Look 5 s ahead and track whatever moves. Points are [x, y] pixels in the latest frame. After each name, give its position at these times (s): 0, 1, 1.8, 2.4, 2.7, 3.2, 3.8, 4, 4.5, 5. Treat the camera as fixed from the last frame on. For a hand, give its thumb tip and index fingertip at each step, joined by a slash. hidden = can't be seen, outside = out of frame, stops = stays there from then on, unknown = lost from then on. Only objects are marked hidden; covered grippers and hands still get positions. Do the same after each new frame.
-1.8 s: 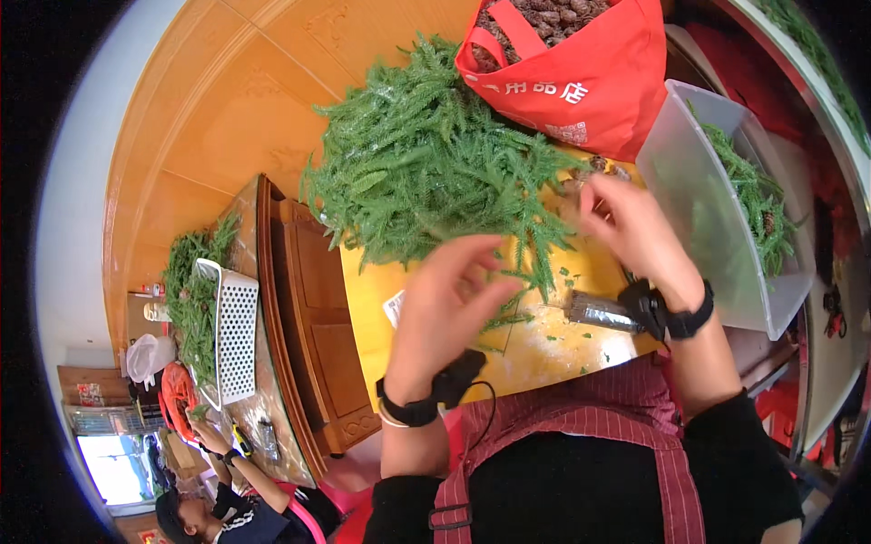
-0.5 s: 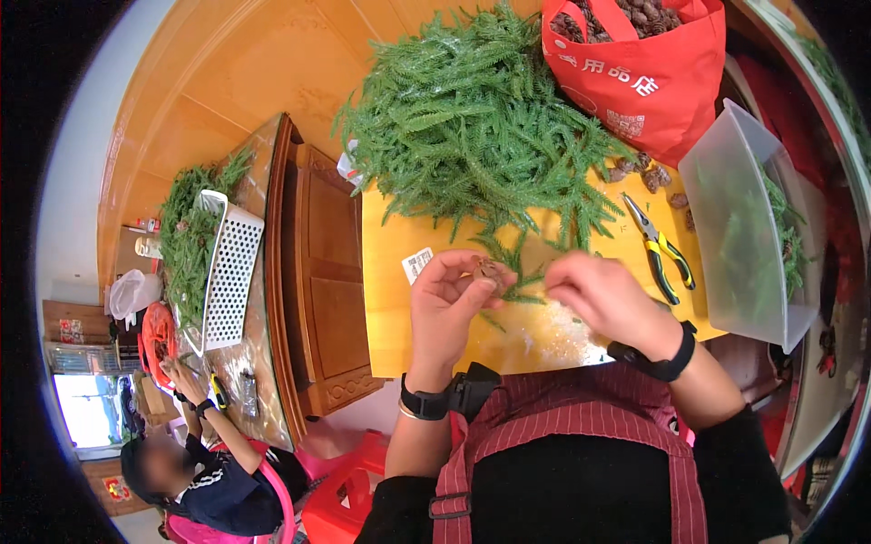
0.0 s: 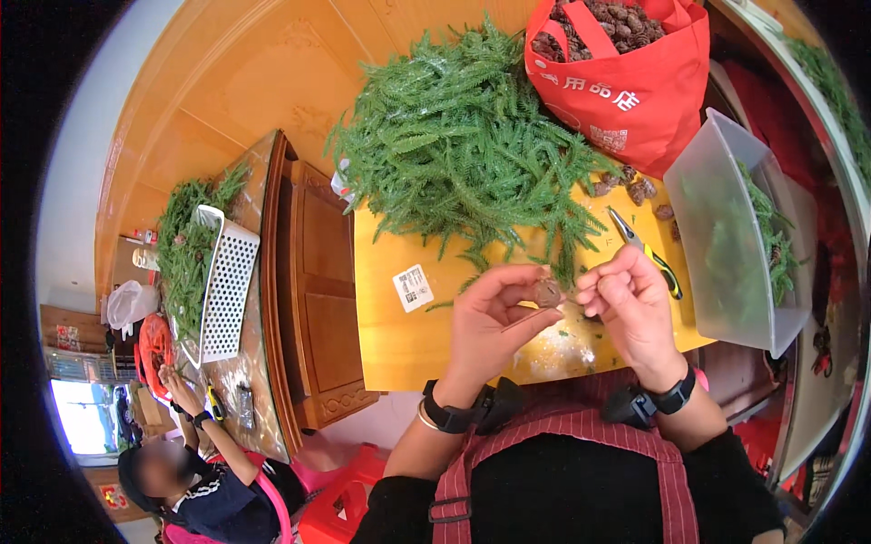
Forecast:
small brown pine cone: [547, 292] [557, 295] [556, 310] [568, 301] [573, 298] [568, 293] [573, 284] [577, 282] [571, 285] [573, 292]
short thin wire: [572, 290] hidden [576, 301] [589, 298] [593, 297] hidden hidden hidden hidden hidden
left hand: [551, 317]/[539, 270] [560, 307]/[566, 272] [561, 329]/[559, 288] [582, 328]/[554, 280] [579, 321]/[559, 277] [558, 305]/[557, 273] [549, 282]/[559, 263] [561, 284]/[564, 258] [576, 308]/[569, 259] [568, 304]/[565, 269]
right hand: [608, 274]/[608, 270] [591, 284]/[585, 263] [635, 236]/[636, 204] [617, 274]/[625, 275] [619, 276]/[626, 277] [600, 293]/[619, 273] [595, 280]/[606, 275] [600, 276]/[609, 273] [597, 294]/[608, 289] [595, 295]/[608, 289]

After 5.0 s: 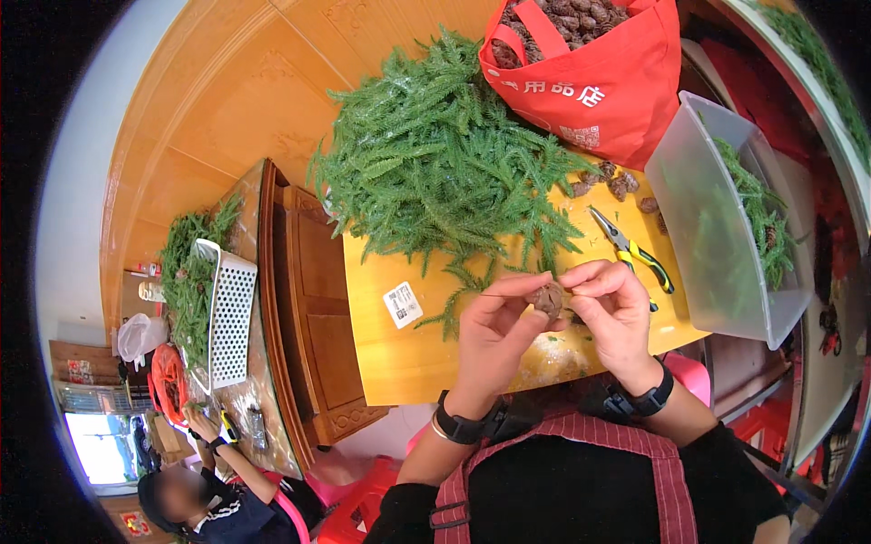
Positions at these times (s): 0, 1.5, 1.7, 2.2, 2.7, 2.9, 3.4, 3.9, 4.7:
small brown pine cone: [547, 301] [548, 325] [549, 325] [544, 316] [546, 304] [549, 311] [552, 328] [552, 322] [549, 328]
short thin wire: hidden hidden hidden [551, 295] [535, 288] [545, 296] [558, 312] [567, 299] [568, 313]
left hand: [542, 313]/[538, 278] [520, 320]/[536, 303] [518, 318]/[537, 309] [518, 303]/[538, 297] [538, 302]/[550, 280] [544, 309]/[558, 290] [547, 329]/[564, 313] [549, 321]/[563, 301] [550, 336]/[545, 308]
right hand: [571, 301]/[583, 295] [570, 312]/[570, 306] [569, 317]/[572, 310] [562, 314]/[571, 308] [565, 307]/[572, 298] [569, 304]/[575, 297] [566, 324]/[572, 316] [563, 316]/[568, 266] [564, 323]/[573, 285]

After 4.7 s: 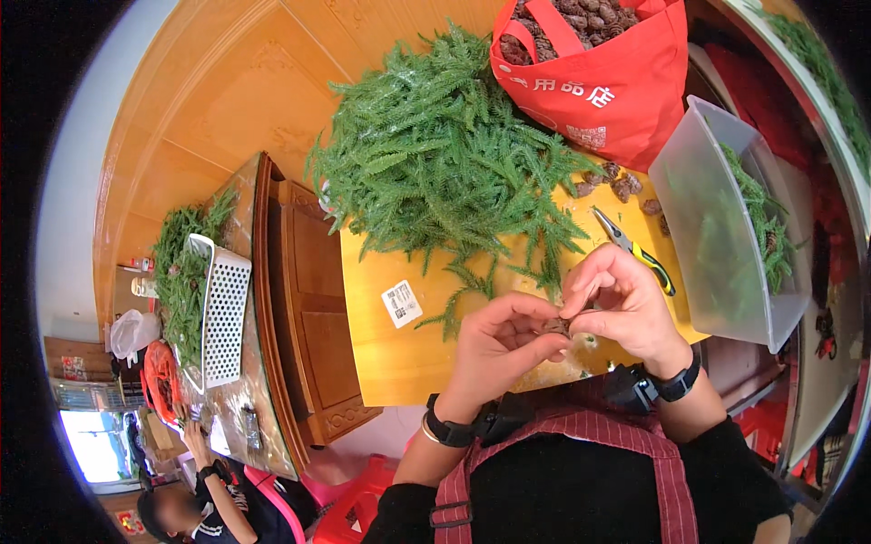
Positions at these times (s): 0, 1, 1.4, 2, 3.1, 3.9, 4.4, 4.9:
small brown pine cone: [555, 330] [557, 344] [551, 325] [532, 316] [515, 293] [511, 302] [524, 286] [512, 286]
yellow and black needle-nose pliers: [630, 246] [630, 246] [630, 246] [630, 246] [611, 299] [596, 307] [603, 298] [595, 305]
short thin wire: [576, 316] [577, 337] [561, 313] [552, 306] [520, 268] [523, 265] [532, 253] [524, 255]
left hand: [556, 338]/[552, 310] [558, 353]/[560, 330] [552, 333]/[548, 310] [538, 320]/[530, 300] [502, 278]/[521, 260] [498, 282]/[511, 274] [528, 295]/[508, 266] [514, 298]/[500, 273]
right hand: [572, 326]/[581, 287] [571, 321]/[565, 321] [575, 321]/[574, 315] [613, 286]/[620, 256] [631, 340]/[634, 327] [615, 336]/[633, 326] [613, 327]/[638, 319] [605, 334]/[629, 326]

